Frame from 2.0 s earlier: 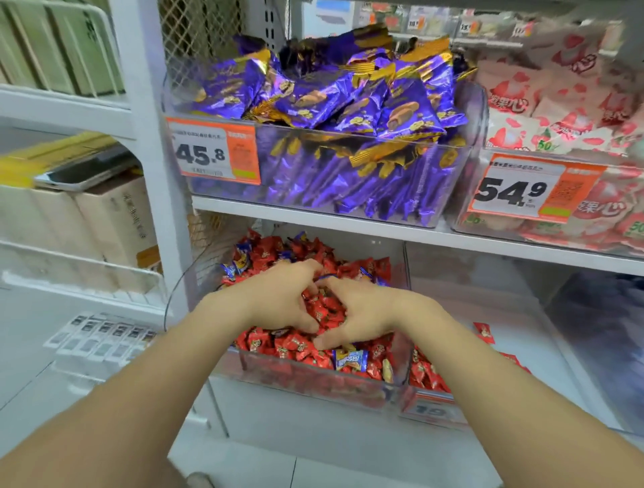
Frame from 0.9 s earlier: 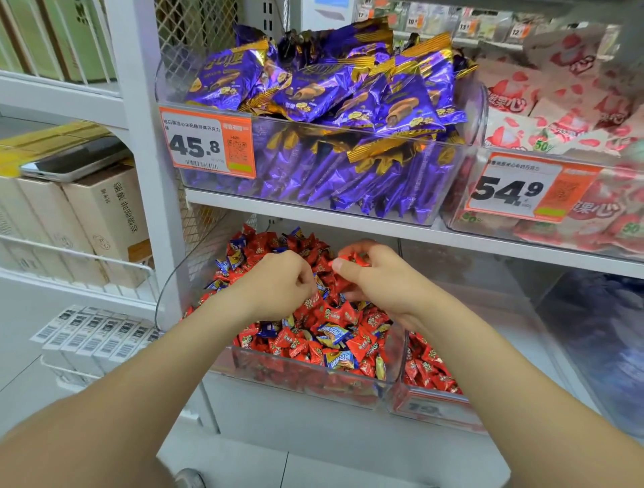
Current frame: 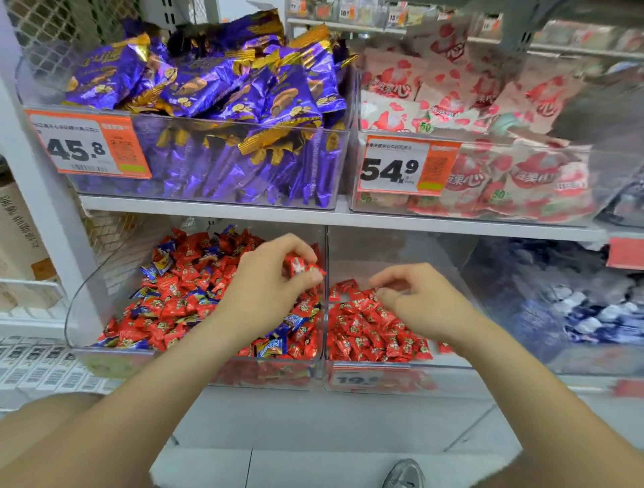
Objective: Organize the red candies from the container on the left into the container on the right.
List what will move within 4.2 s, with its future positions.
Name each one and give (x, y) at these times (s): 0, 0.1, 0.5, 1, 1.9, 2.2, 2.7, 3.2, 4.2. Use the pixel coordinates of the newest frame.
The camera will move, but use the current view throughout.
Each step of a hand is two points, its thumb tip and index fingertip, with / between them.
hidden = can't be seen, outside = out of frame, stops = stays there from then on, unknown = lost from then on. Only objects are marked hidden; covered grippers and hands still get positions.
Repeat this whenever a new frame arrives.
handful of red candies: (301, 267) (330, 271) (364, 282) hidden hidden hidden hidden hidden hidden
scoop of red and blue candies: hidden hidden hidden hidden (221, 240) (224, 248) (236, 277) (240, 278) hidden
handful of red candies: hidden hidden hidden hidden hidden hidden hidden (275, 290) (243, 314)
left hand: (320, 275)/(313, 265) (339, 267)/(339, 257) (388, 287)/(399, 286) (231, 283)/(205, 280) (209, 228)/(224, 241) (217, 229)/(233, 230) (211, 295)/(245, 263) (235, 302)/(227, 263) (234, 329)/(240, 303)
right hand: (381, 289)/(367, 288) (385, 278)/(372, 279) (418, 290)/(394, 289) (256, 290)/(247, 285) (236, 249)/(228, 250) (229, 260)/(215, 238) (244, 298)/(239, 248) (265, 306)/(258, 284) (226, 341)/(233, 304)

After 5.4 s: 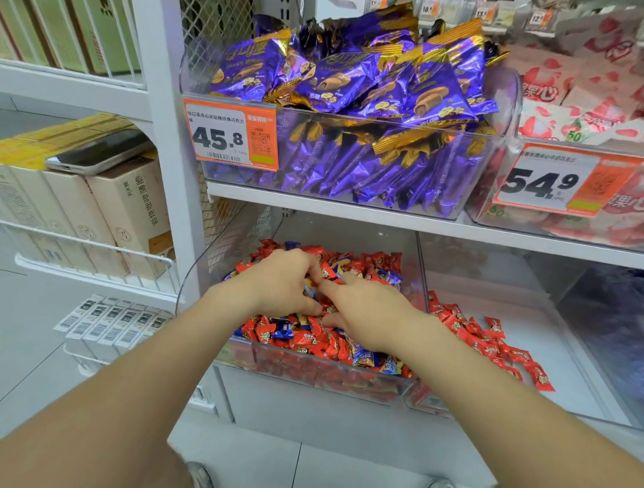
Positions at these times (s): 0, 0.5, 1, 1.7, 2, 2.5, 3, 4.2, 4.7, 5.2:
handful of red candies: (320, 270) (367, 271) (426, 274) hidden hidden hidden hidden hidden hidden hidden
handful of red candies: hidden (384, 275) (477, 309) hidden hidden hidden hidden hidden hidden hidden
handful of red candies: hidden hidden hidden hidden hidden (390, 298) hidden (344, 300) (348, 298) (352, 296)
left hand: (321, 310)/(318, 283) (356, 312)/(347, 296) (430, 277)/(431, 274) (426, 290)/(432, 288) (366, 331)/(367, 313) (363, 321)/(356, 308) (352, 308)/(358, 303) (322, 314)/(295, 308) (300, 349)/(285, 324) (314, 315)/(314, 321)
right hand: (325, 320)/(324, 290) (380, 266)/(376, 269) (477, 301)/(461, 297) (493, 302)/(465, 304) (413, 319)/(384, 305) (379, 310)/(359, 290) (392, 272)/(379, 280) (337, 303)/(349, 303) (316, 327)/(330, 324) (346, 302)/(333, 310)

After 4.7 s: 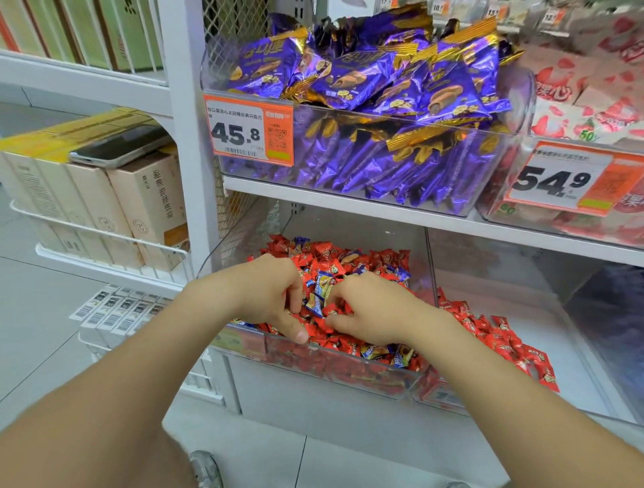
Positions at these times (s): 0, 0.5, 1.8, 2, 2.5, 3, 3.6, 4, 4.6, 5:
handful of red candies: (358, 291) (362, 289) (518, 335) hidden hidden hidden hidden hidden hidden hidden
handful of red candies: hidden hidden hidden hidden hidden hidden (334, 274) (357, 258) hidden hidden
handful of red candies: hidden hidden hidden hidden hidden hidden (295, 266) (302, 264) (314, 260) (318, 268)
left hand: (310, 340)/(295, 315) (324, 307)/(324, 314) (509, 303)/(479, 305) (509, 304)/(503, 288) (402, 275)/(392, 281) (277, 274)/(277, 268) (313, 297)/(321, 267) (309, 265)/(328, 251) (308, 265)/(324, 267) (316, 331)/(321, 284)
right hand: (325, 319)/(339, 317) (356, 295)/(343, 303) (500, 310)/(494, 299) (526, 324)/(503, 303) (456, 289)/(437, 291) (313, 268)/(311, 231) (325, 294)/(313, 263) (355, 265)/(347, 257) (371, 251)/(372, 278) (320, 309)/(341, 276)

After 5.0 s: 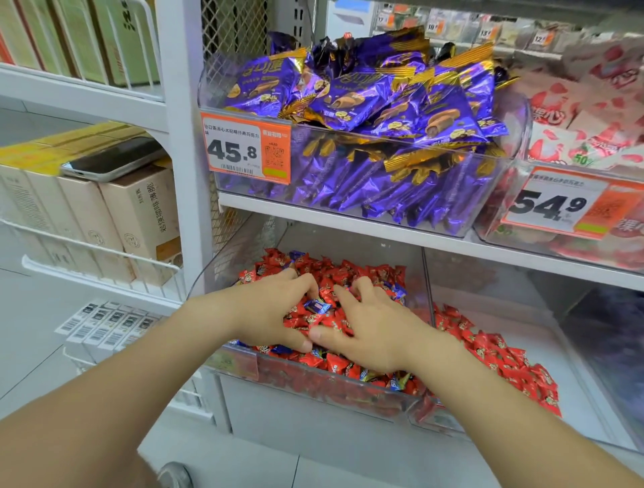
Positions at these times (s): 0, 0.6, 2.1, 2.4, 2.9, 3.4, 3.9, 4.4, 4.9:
handful of red candies: hidden (369, 285) (462, 310) (505, 340) hidden hidden hidden hidden hidden
handful of red candies: (313, 285) (318, 297) (376, 279) (465, 314) hidden hidden hidden hidden hidden
handful of red candies: hidden hidden hidden hidden hidden (388, 351) (366, 352) (374, 327) (348, 366)
left hand: (311, 351)/(317, 301) (321, 314)/(322, 295) (389, 275)/(385, 274) (498, 332)/(476, 319) (447, 313)/(445, 326) (362, 370)/(366, 341) (312, 317)/(320, 326) (317, 350)/(316, 355) (310, 369)/(314, 355)
right hand: (315, 328)/(336, 293) (361, 281)/(349, 280) (439, 296)/(447, 314) (486, 333)/(487, 330) (487, 333)/(468, 327) (388, 357)/(370, 349) (370, 362)/(348, 350) (358, 327)/(346, 336) (359, 364)/(318, 353)

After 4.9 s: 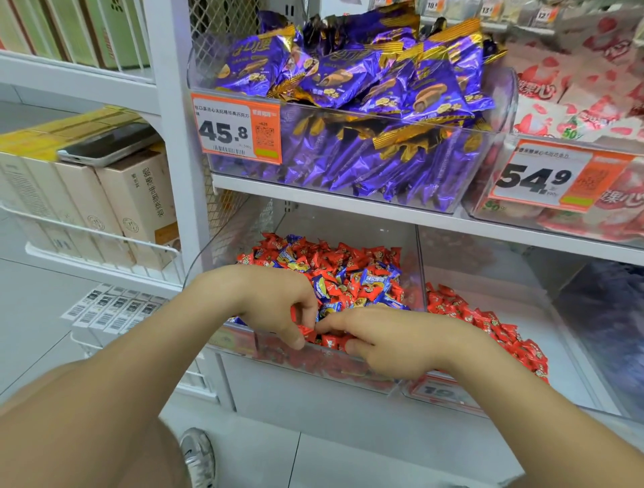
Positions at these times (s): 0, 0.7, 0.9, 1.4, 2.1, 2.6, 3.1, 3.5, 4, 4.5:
handful of red candies: (342, 341) (381, 285) (427, 275) hidden hidden hidden hidden hidden hidden hidden
handful of red candies: (302, 324) (323, 275) (372, 275) (497, 305) hidden hidden hidden hidden hidden hidden
handful of red candies: hidden hidden hidden hidden hidden hidden (332, 265) (332, 265) (355, 263) (377, 256)
handful of red candies: hidden hidden hidden hidden hidden hidden (308, 265) (303, 253) (317, 263) (332, 272)
left hand: (305, 344)/(309, 332) (336, 283)/(336, 278) (377, 269)/(377, 270) (515, 316)/(502, 296) (303, 263)/(313, 253) (312, 282)/(309, 265) (312, 275)/(309, 262) (294, 259)/(317, 255) (326, 310)/(333, 275) (338, 276)/(330, 273)
right hand: (353, 339)/(314, 330) (377, 260)/(359, 274) (429, 256)/(435, 288) (534, 299)/(503, 299) (374, 277)/(362, 272) (318, 268)/(317, 243) (316, 279)/(314, 260) (324, 272)/(316, 261) (334, 242)/(357, 268) (354, 249)/(360, 271)

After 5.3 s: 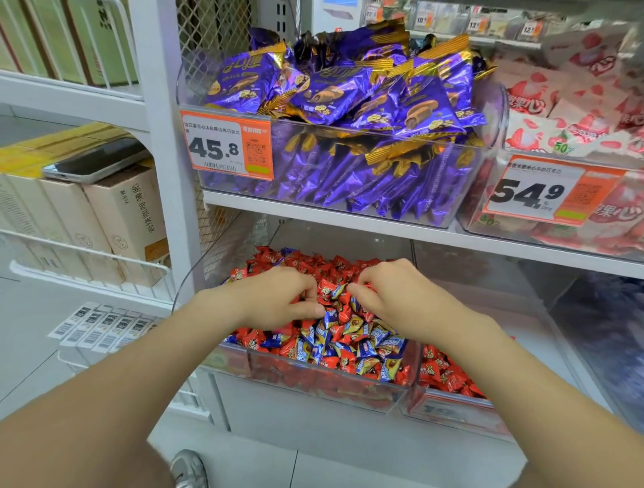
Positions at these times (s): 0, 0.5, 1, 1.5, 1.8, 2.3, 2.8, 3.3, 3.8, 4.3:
handful of red candies: (357, 291) (350, 302) (342, 313) (349, 304) (348, 299) (348, 299) (399, 280) (512, 337) hidden hidden
handful of red candies: (307, 298) (297, 300) (287, 299) (285, 292) (294, 288) (311, 280) (329, 272) (491, 326) hidden hidden
left hand: (324, 312)/(309, 310) (292, 301)/(298, 302) (296, 314)/(292, 317) (293, 305)/(287, 307) (301, 308)/(295, 302) (305, 329)/(297, 308) (347, 272)/(330, 271) (513, 337)/(487, 316) (469, 317)/(464, 317) (381, 300)/(366, 309)
right hand: (350, 286)/(370, 303) (336, 317)/(354, 314) (316, 330)/(336, 329) (345, 322)/(368, 322) (334, 305)/(373, 308) (329, 306)/(362, 311) (377, 272)/(370, 273) (494, 340)/(479, 332) (456, 389)/(432, 337) (407, 315)/(392, 311)

